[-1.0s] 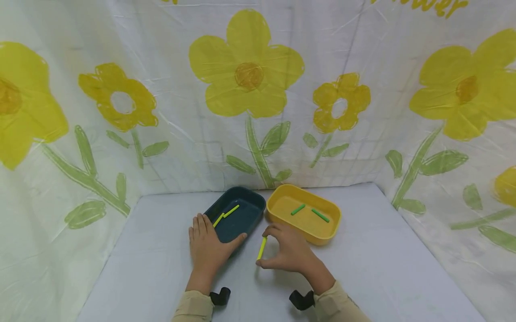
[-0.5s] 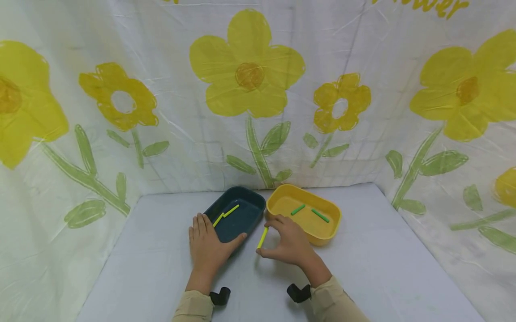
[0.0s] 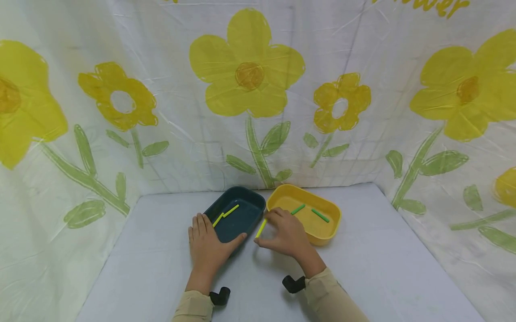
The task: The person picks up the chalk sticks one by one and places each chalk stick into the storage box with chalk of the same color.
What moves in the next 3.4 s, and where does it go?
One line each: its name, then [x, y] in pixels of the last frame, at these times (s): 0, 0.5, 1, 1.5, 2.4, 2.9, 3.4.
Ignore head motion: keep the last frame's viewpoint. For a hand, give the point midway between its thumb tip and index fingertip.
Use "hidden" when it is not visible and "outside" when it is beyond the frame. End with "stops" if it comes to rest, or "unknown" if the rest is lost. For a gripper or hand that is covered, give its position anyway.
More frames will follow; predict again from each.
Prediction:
yellow chalk stick: [261, 228] [259, 218] [254, 219] [252, 220] [227, 219] stops
right hand: [256, 229] [254, 220] [249, 220] [247, 221] [250, 222] [261, 223] [269, 228]

